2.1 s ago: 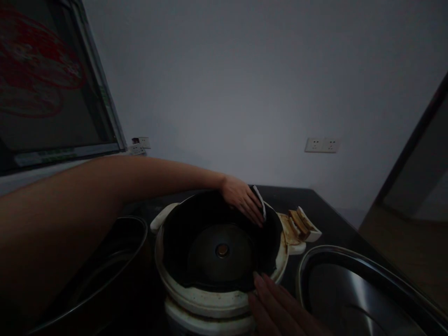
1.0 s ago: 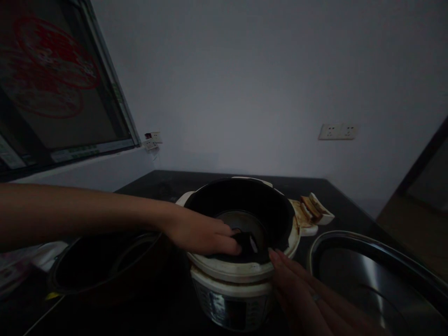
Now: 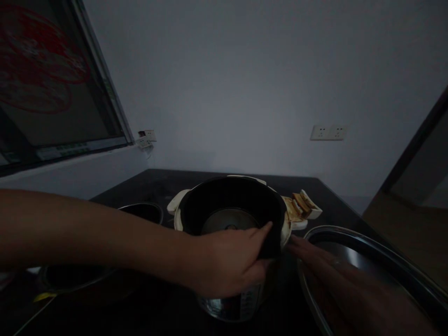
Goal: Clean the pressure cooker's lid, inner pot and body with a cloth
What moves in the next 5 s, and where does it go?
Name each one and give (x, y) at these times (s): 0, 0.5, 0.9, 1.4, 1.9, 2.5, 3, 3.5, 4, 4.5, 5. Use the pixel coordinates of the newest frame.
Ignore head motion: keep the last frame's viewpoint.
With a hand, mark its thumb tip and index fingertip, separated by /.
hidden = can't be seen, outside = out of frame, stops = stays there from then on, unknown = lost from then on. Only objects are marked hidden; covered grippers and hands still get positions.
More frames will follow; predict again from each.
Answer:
black cloth with white edge: (266, 245) (196, 241) (179, 187) (199, 192) (220, 180) (210, 165) (223, 178) (278, 192) (262, 267) (188, 255) (228, 224)
left hand: (274, 268)/(283, 236) (171, 277)/(210, 247) (171, 193)/(187, 185) (198, 200)/(209, 184) (224, 184)/(226, 176) (216, 162)/(213, 161) (226, 187)/(226, 181) (280, 195)/(285, 185) (238, 285)/(293, 261) (162, 287)/(207, 253) (219, 201)/(230, 199)
right hand: (320, 278)/(283, 246) (302, 276)/(275, 245) (302, 277)/(275, 245) (298, 278)/(275, 247) (295, 276)/(275, 246) (291, 280)/(273, 247) (289, 280)/(273, 246) (294, 285)/(272, 245) (343, 297)/(308, 257) unknown

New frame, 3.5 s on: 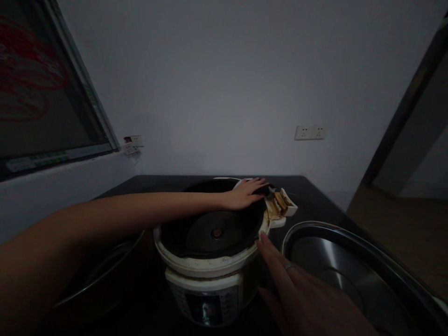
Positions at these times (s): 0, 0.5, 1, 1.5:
black cloth with white edge: (261, 192) (237, 267) (162, 262) (199, 227)
left hand: (262, 195)/(268, 184) (212, 288)/(265, 259) (131, 299)/(184, 258) (188, 205)/(203, 202)
right hand: (271, 283)/(252, 244) (312, 289)/(281, 254) unknown

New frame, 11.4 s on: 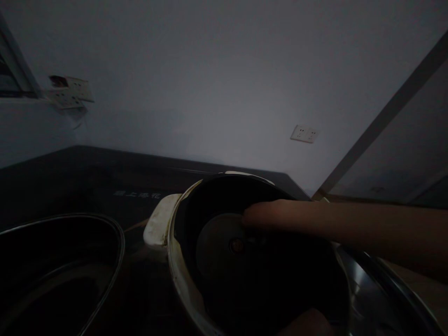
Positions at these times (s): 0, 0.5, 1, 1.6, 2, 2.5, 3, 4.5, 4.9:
black cloth with white edge: (255, 236) (251, 241) (248, 242) outside hidden outside outside outside (298, 315)
right hand: (257, 233)/(253, 237) (256, 241)/(257, 238) (252, 251)/(242, 249) unknown

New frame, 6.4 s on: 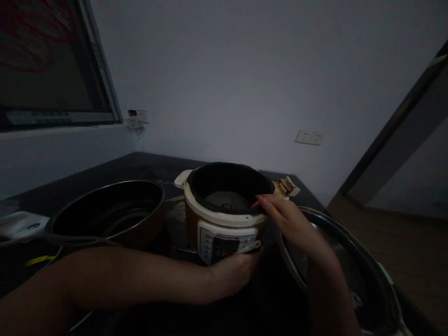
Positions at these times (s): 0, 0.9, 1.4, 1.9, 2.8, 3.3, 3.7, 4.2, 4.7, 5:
black cloth with white edge: (246, 250) (244, 249) (243, 248) (198, 240) (228, 242) (196, 244) (197, 240) (198, 233) (194, 223) (189, 203)
right hand: (259, 199)/(252, 208) (257, 201)/(252, 210) (257, 202)/(252, 208) (256, 202)/(252, 210) (256, 203)/(252, 207) (254, 204)/(251, 209) (253, 205)/(252, 209) (250, 208)/(252, 210) stops

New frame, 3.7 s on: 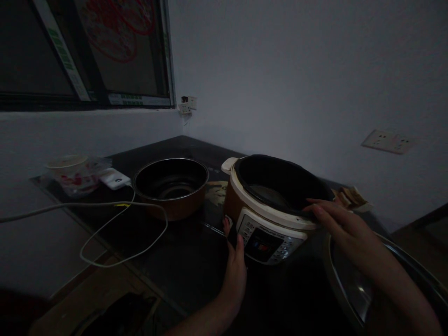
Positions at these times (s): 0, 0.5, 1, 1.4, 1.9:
black cloth with white edge: (235, 225) (239, 219) (237, 209) (237, 189) (227, 211)

